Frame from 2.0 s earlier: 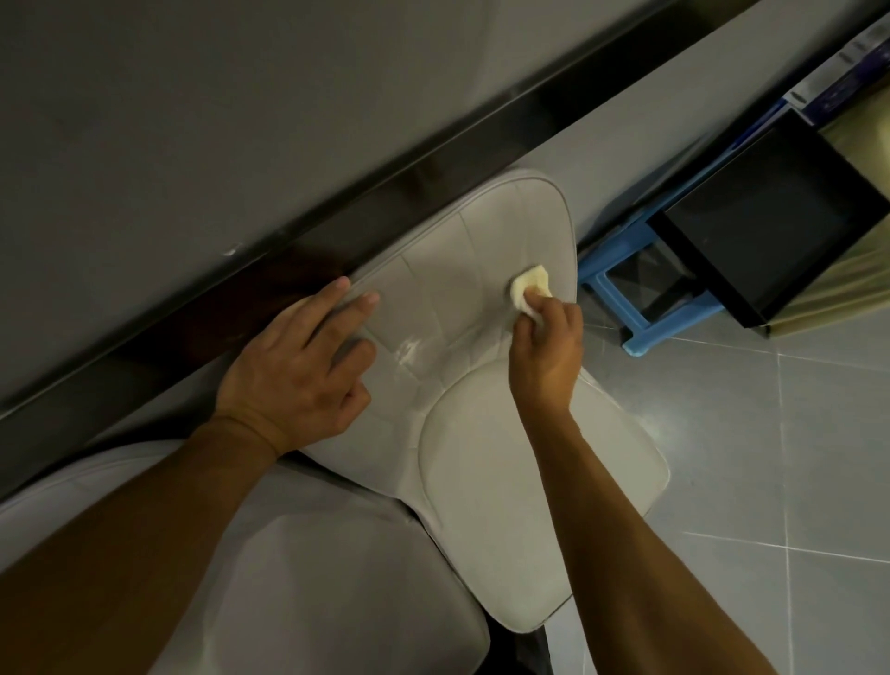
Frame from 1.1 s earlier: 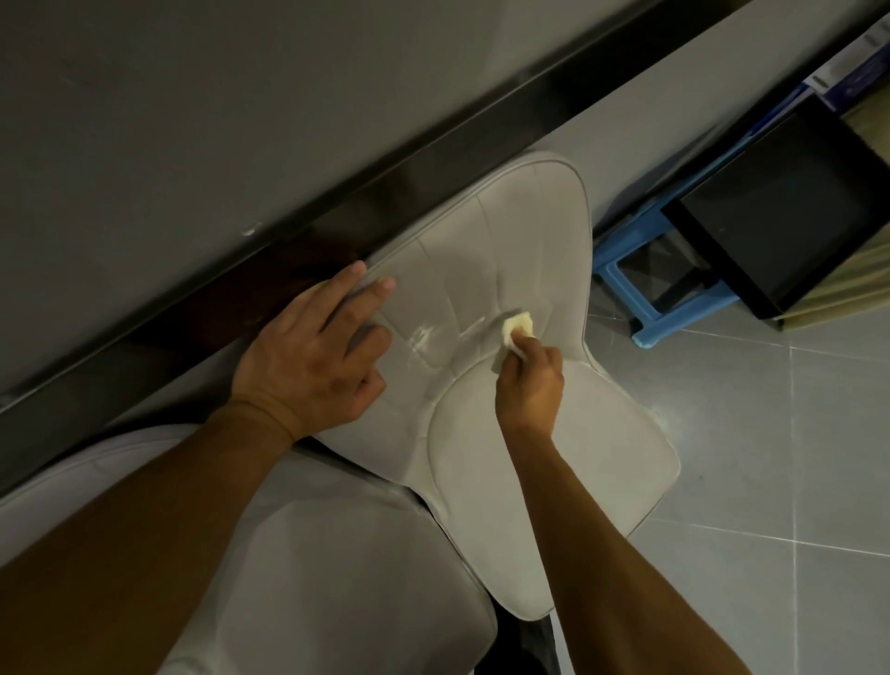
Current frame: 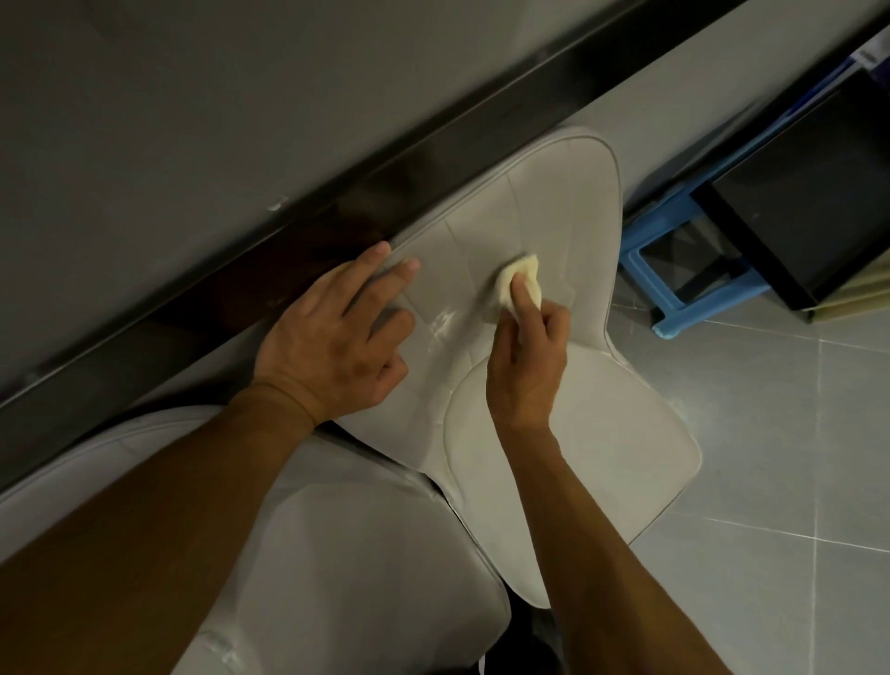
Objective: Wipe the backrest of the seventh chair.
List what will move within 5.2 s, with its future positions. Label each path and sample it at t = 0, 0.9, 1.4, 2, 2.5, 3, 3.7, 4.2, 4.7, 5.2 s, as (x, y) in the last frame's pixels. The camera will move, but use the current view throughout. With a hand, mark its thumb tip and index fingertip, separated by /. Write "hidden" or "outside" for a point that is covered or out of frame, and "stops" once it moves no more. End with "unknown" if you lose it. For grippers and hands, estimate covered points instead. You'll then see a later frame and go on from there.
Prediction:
pale yellow cloth: (517, 281) (498, 311) (497, 335) (478, 330) (462, 368) (456, 344) (443, 315) (438, 325) (433, 335) (416, 375)
right hand: (509, 316)/(524, 279) (497, 340)/(503, 314) (492, 355)/(499, 356) (477, 366)/(479, 332) (470, 384)/(464, 368) (461, 368)/(454, 342) (442, 351)/(440, 311) unknown

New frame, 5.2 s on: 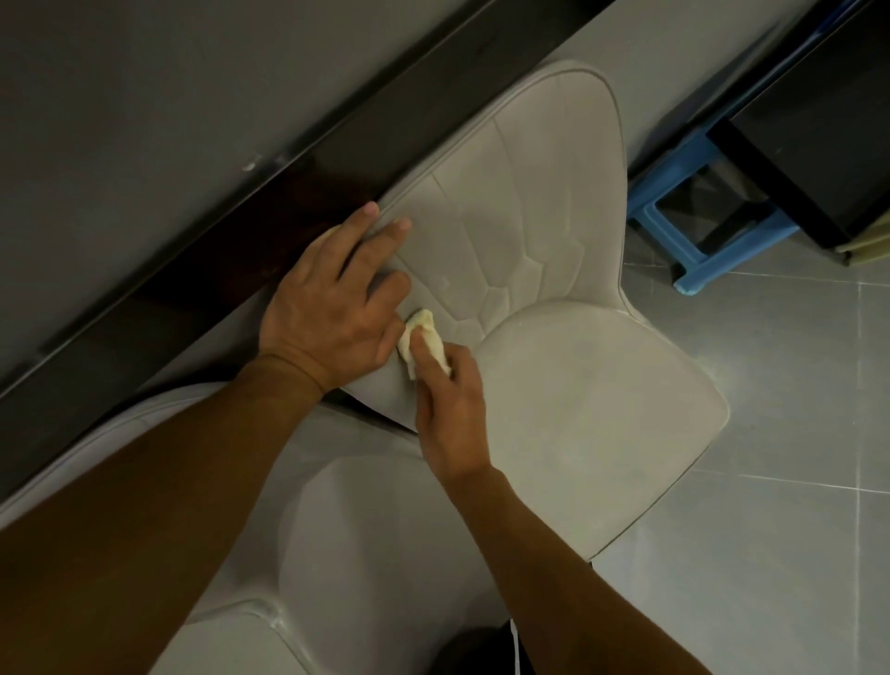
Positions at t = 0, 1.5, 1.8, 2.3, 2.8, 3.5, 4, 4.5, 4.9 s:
pale yellow cloth: (421, 341) (444, 335) (434, 332) (442, 308) (450, 295) (475, 300) (478, 238) (464, 384) (466, 326)
right hand: (405, 364)/(404, 360) (464, 331)/(488, 326) (416, 343)/(434, 330) (419, 332)/(438, 296) (436, 313)/(441, 296) (466, 309)/(470, 299) (461, 260)/(478, 231) (462, 371)/(473, 366) (455, 321)/(460, 311)

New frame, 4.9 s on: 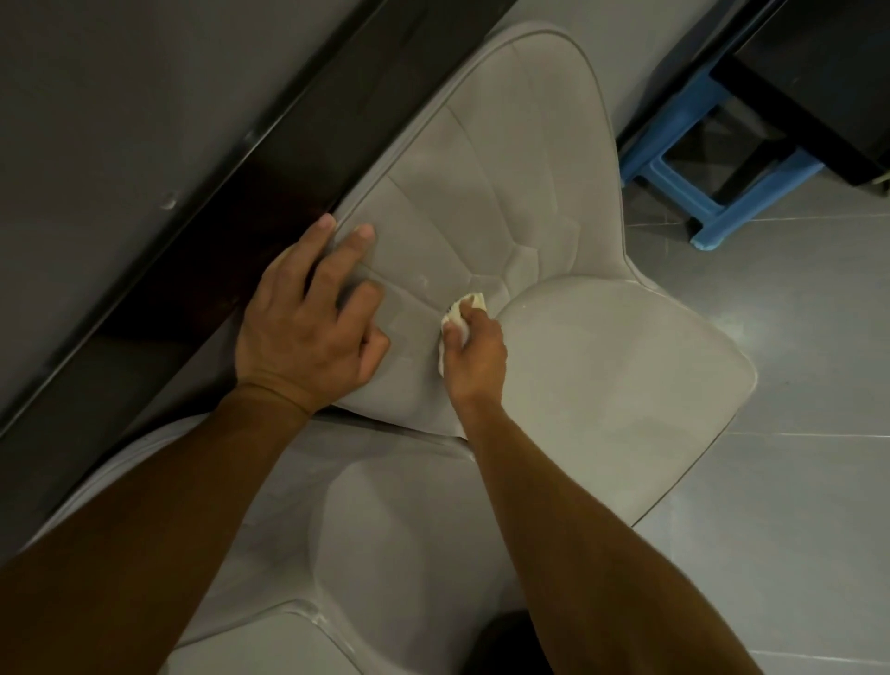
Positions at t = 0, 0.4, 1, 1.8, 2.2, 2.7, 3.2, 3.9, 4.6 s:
pale yellow cloth: (460, 319) (425, 294) (445, 349) (476, 340) (478, 345) (488, 341) (497, 294) (482, 306) (497, 273)
right hand: (447, 316)/(453, 304) (411, 314)/(413, 287) (437, 358)/(440, 339) (477, 348)/(476, 334) (479, 346)/(480, 336) (492, 337)/(491, 331) (495, 301)/(502, 282) (477, 316)/(475, 299) (487, 284)/(498, 261)

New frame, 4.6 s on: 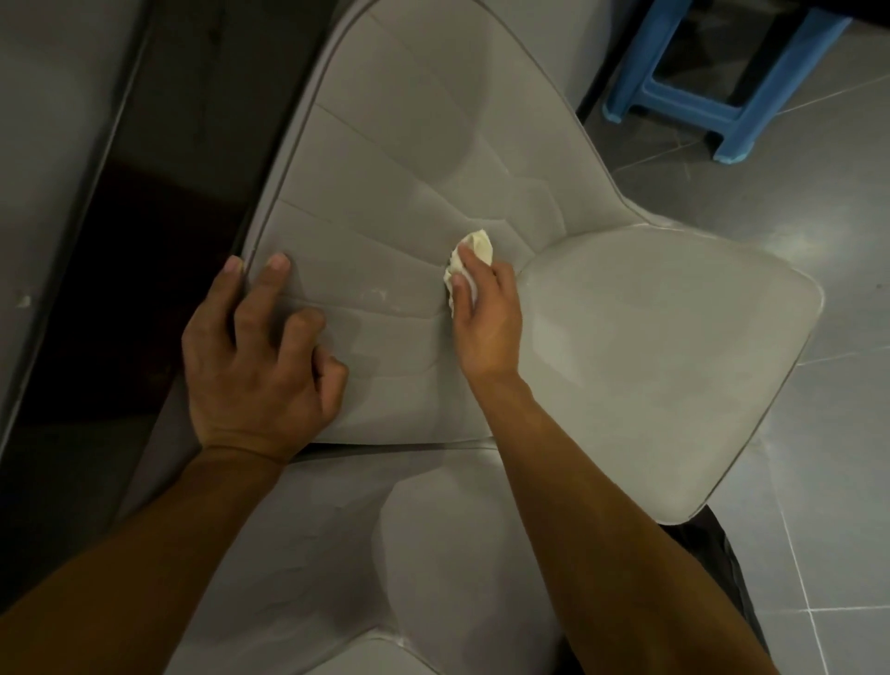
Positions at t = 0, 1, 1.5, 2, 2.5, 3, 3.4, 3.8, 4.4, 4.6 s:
pale yellow cloth: (469, 262) (492, 253) (521, 250) (471, 287) (430, 326) (440, 351) (476, 352) (493, 330) (509, 324) (495, 321)
right hand: (460, 276)/(466, 248) (486, 260)/(488, 240) (520, 253)/(523, 244) (465, 293)/(471, 273) (434, 352)/(419, 322) (434, 370)/(430, 343) (475, 362)/(471, 347) (488, 339)/(493, 326) (503, 336)/(513, 321) (495, 330)/(493, 319)

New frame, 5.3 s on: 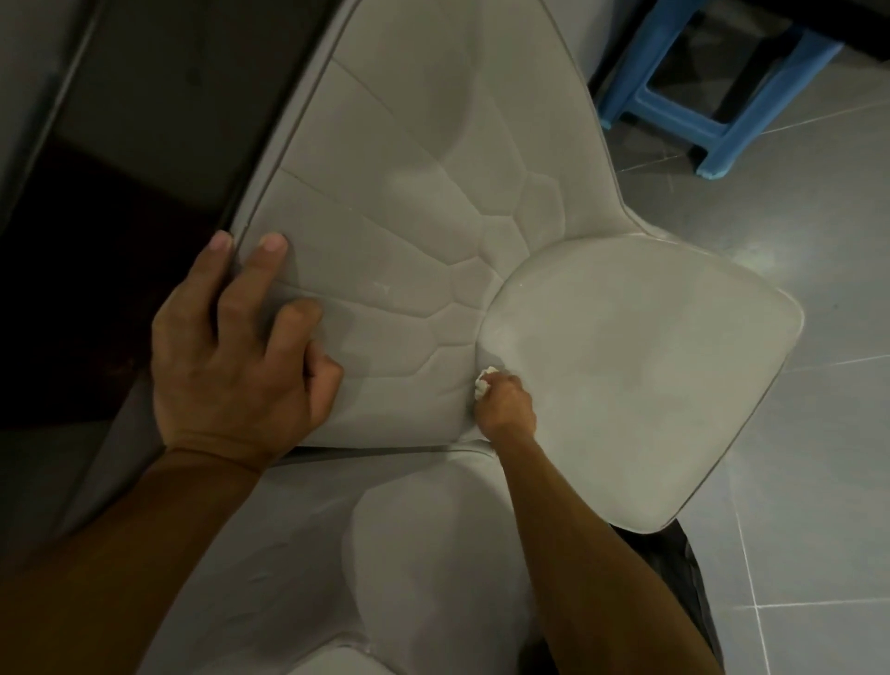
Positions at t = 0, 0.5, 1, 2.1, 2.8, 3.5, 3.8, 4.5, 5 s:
pale yellow cloth: (485, 381) (485, 357) (489, 330) (516, 264) (510, 243) (485, 377) (489, 405) (470, 343) (473, 359)
right hand: (484, 391)/(484, 382) (494, 366)/(478, 354) (494, 339)/(491, 323) (519, 277)/(521, 257) (521, 248)/(522, 228) (493, 372)/(486, 364) (488, 394)/(477, 391) (470, 351)/(472, 335) (474, 355)/(469, 348)

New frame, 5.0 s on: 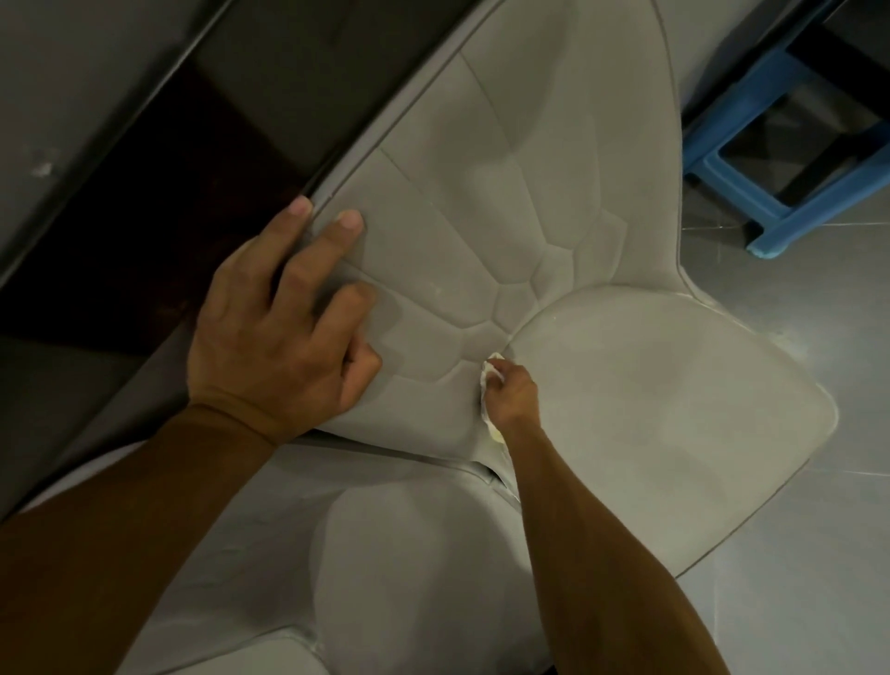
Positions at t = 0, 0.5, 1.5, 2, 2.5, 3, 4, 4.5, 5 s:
pale yellow cloth: (492, 380) (509, 340) (563, 278) (575, 267) (588, 269) (587, 289) (465, 317) (472, 326) (509, 331)
right hand: (495, 377)/(490, 368) (506, 340)/(509, 327) (555, 285)/(565, 271) (570, 271)/(580, 255) (578, 279)/(586, 261) (590, 289)/(597, 280) (465, 337)/(456, 300) (473, 340)/(478, 300) (531, 321)/(531, 302)

